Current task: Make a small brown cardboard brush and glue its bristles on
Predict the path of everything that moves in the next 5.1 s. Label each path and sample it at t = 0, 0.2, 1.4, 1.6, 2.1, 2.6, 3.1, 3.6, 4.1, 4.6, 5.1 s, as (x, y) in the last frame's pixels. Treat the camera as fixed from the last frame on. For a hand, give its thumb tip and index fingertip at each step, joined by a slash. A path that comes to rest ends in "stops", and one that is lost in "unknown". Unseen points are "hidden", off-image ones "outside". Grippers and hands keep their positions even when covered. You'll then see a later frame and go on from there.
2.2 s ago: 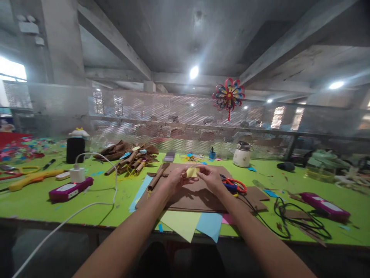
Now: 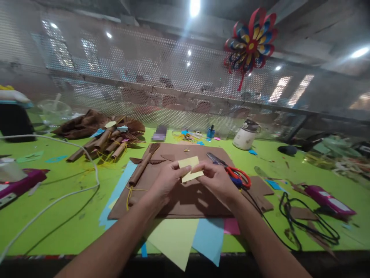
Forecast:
small yellow paper piece: (190, 168) (189, 164) (188, 166) (189, 164) (190, 163) (189, 167) (200, 186) (199, 183) (196, 183) (201, 177) (200, 176)
right hand: (197, 177)/(192, 173) (195, 176)/(192, 177) (197, 175)/(194, 164) (195, 175)/(193, 174) (198, 171)/(199, 174) (200, 177)/(197, 180) (208, 186)/(201, 183) (204, 186)/(203, 186) (204, 186)/(204, 190) (202, 179)/(205, 179) (202, 174)/(199, 167)

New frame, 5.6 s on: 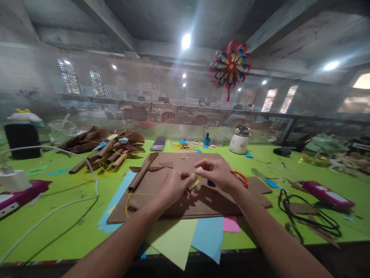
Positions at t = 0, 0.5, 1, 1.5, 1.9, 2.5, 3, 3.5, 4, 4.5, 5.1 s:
small yellow paper piece: (195, 178) (196, 174) (195, 174) (194, 173) (194, 170) (193, 171) (192, 177) (193, 177) (192, 176) (192, 173) (193, 177)
left hand: (199, 176)/(197, 187) (197, 175)/(196, 183) (198, 175)/(196, 183) (200, 181)/(202, 184) (200, 178)/(200, 183) (199, 180)/(198, 183) (194, 174)/(193, 180) (194, 176)/(191, 181) (194, 175)/(192, 180) (194, 172)/(190, 175) (196, 174)/(195, 178)
right hand: (195, 172)/(195, 169) (199, 173)/(200, 175) (198, 172)/(200, 175) (196, 173)/(199, 176) (195, 173)/(200, 177) (199, 164)/(200, 173) (196, 168)/(198, 179) (199, 163)/(198, 173) (197, 167)/(199, 173) (199, 168)/(199, 170) (201, 178)/(196, 172)

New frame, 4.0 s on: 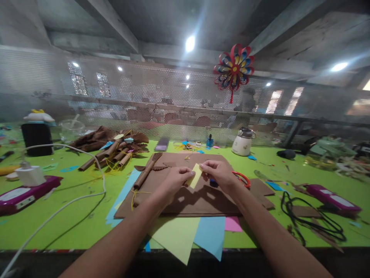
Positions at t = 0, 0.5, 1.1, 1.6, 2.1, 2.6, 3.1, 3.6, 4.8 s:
left hand: (197, 174)/(195, 179) (197, 171)/(193, 174) (199, 173)/(198, 177) (202, 176)/(205, 181) (206, 178)/(207, 183) (206, 177)/(204, 181) (205, 177)/(203, 181) (203, 177)/(202, 185) (200, 175)/(199, 182)
right hand: (201, 167)/(202, 172) (202, 168)/(201, 169) (204, 177)/(199, 172) (204, 174)/(203, 176) (201, 174)/(205, 173) (201, 173)/(200, 168) (200, 173)/(200, 170) (201, 171)/(206, 175) (207, 160)/(209, 166)

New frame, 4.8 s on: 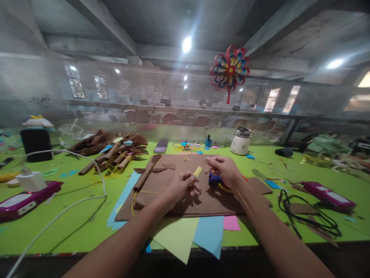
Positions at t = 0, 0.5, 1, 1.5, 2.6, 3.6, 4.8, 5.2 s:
left hand: (199, 177)/(198, 183) (200, 178)/(201, 185) (200, 179)/(200, 185) (203, 182)/(201, 189) (191, 171)/(190, 174) (193, 174)/(189, 171) (195, 174)/(194, 177) (195, 174)/(195, 179)
right hand: (205, 161)/(207, 167) (195, 172)/(202, 176) (206, 161)/(206, 167) (198, 168)/(206, 175) (200, 171)/(199, 167) (200, 174)/(197, 165) (196, 174)/(196, 174) (197, 173)/(197, 175)

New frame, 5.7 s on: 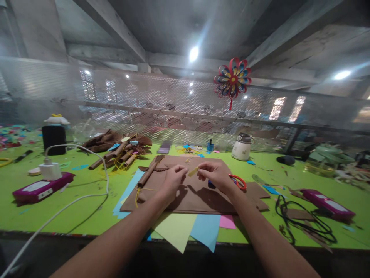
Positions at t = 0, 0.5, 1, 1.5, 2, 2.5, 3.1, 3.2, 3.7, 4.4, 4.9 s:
small yellow paper piece: (193, 172) (193, 174) (192, 174) (191, 170) (188, 163) (189, 170) (187, 168) (187, 168) (187, 169) (188, 170) (188, 162)
scissors with red and yellow handles: (235, 181) (235, 181) (235, 181) (235, 181) (235, 181) (235, 181) (223, 169) (223, 168) (223, 169) (224, 159) (224, 132)
right hand: (198, 171)/(196, 171) (198, 170)/(198, 172) (200, 167)/(198, 171) (218, 151)/(223, 159) (234, 178)/(230, 177) (229, 173)/(230, 176) (232, 175)/(232, 176) (232, 176)/(231, 176) (230, 171)/(234, 178) (233, 161)/(234, 165) (239, 142)/(237, 143)

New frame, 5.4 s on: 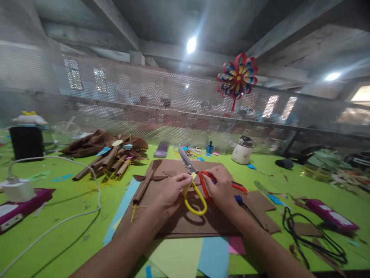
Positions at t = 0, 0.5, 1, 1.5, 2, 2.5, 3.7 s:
small yellow paper piece: (191, 180) (192, 179) (185, 173) (184, 175) (187, 177) (187, 176) (188, 171)
scissors with red and yellow handles: (193, 171) (191, 173) (213, 181) (202, 195) (202, 195) (202, 196) (205, 195)
left hand: (196, 180)/(194, 181) (197, 179)/(193, 183) (189, 170)/(188, 175) (188, 169)/(187, 173) (192, 170)/(189, 173) (193, 171)/(190, 174) (194, 173)/(189, 175)
right hand: (206, 175)/(205, 175) (197, 190)/(198, 173) (201, 186)/(202, 176) (194, 202)/(192, 189) (193, 206)/(191, 191) (193, 207)/(191, 192) (197, 207)/(195, 194)

